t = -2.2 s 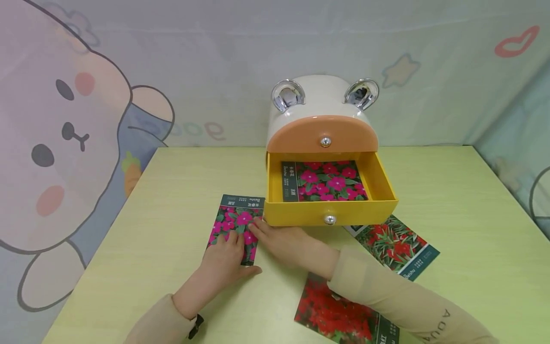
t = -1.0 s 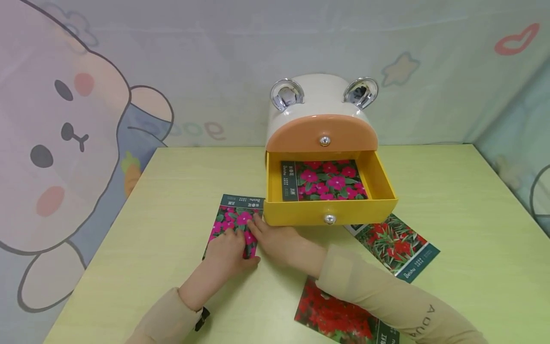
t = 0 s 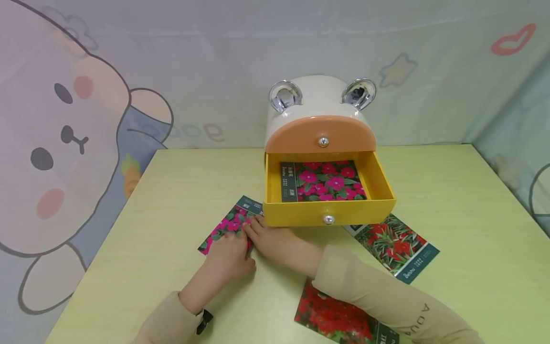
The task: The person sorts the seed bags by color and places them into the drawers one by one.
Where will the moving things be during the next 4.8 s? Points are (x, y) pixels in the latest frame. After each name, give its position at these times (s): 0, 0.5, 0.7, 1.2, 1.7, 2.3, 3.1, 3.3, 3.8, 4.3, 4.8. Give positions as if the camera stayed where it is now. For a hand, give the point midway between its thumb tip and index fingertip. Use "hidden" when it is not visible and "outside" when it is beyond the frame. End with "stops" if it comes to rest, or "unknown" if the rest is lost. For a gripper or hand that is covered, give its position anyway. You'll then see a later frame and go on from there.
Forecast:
pink flower seed bag: (234, 230) (232, 236) (231, 238) (233, 242) (246, 252) (277, 255) (321, 240) (329, 232) (329, 197) (325, 186) (324, 180)
left hand: (247, 240) (239, 247) (235, 249) (222, 246) (226, 252) (249, 252) (275, 240) (277, 234) (281, 207) (300, 194) (301, 185)
right hand: (251, 230) (254, 231) (254, 235) (261, 238) (285, 247) (316, 249) (365, 239) (382, 233) (372, 202) (355, 187) (352, 183)

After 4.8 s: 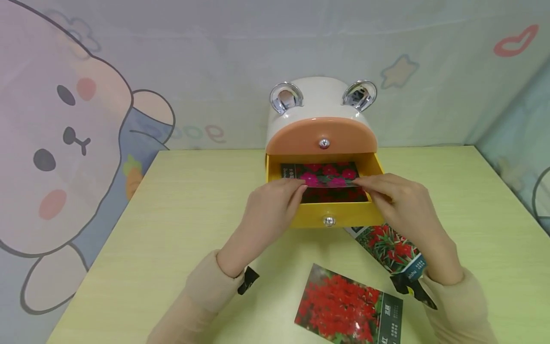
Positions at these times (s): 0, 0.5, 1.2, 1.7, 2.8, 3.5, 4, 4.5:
left hand: (302, 187) (301, 185) (302, 186) (292, 176) (273, 145) (275, 134) stops
right hand: (353, 185) (353, 182) (355, 186) (350, 196) (324, 228) (320, 224) stops

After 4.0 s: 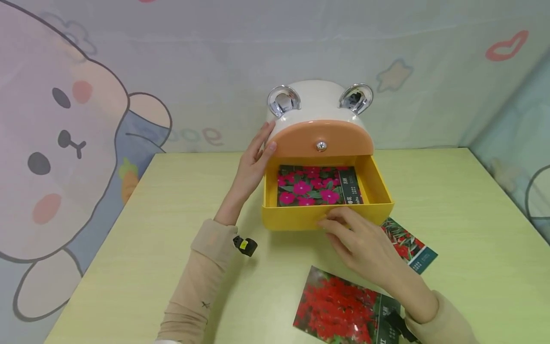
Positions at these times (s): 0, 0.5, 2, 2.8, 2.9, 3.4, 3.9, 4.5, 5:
yellow drawer: (327, 200) (327, 199) (322, 184) (320, 176) (320, 175) (319, 171) stops
right hand: (317, 226) (318, 225) (313, 200) (311, 186) (310, 185) (309, 178) stops

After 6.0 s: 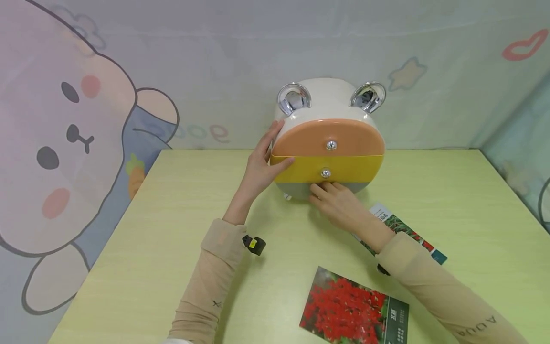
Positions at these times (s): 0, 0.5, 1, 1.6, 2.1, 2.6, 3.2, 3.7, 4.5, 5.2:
grey-green drawer: (321, 191) (321, 191) (321, 191) (324, 193) (325, 196) (328, 203) (330, 208) (331, 213) stops
right hand: (314, 196) (313, 195) (314, 197) (314, 202) (317, 209) (320, 220) (323, 230) (323, 241) (324, 250) (325, 277)

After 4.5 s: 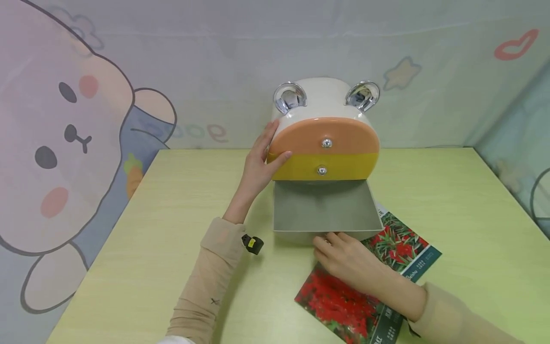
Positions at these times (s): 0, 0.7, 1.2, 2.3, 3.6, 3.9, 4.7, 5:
red flower seed bag: (350, 307) (350, 307) (350, 307) (350, 307) (357, 304) (358, 298) (355, 260) (344, 238)
left hand: (282, 139) (283, 167) (312, 222) (327, 295) (332, 301) (336, 291) (315, 257) (314, 242)
right hand: (320, 247) (321, 274) (329, 285) (341, 318) unknown

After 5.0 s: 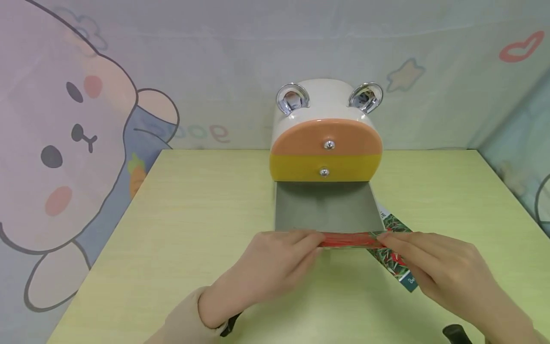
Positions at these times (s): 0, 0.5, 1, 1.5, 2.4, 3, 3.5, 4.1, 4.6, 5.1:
red flower seed bag: (345, 240) (333, 222) (328, 214) (325, 206) stops
left hand: (316, 243) (308, 225) (306, 219) (304, 211) (306, 213) (317, 223) (331, 230) (369, 266) (380, 271) (385, 268)
right hand: (385, 242) (365, 221) (355, 217) (344, 216) (346, 214) (349, 223) (361, 238) (381, 258) (386, 260) (391, 266)

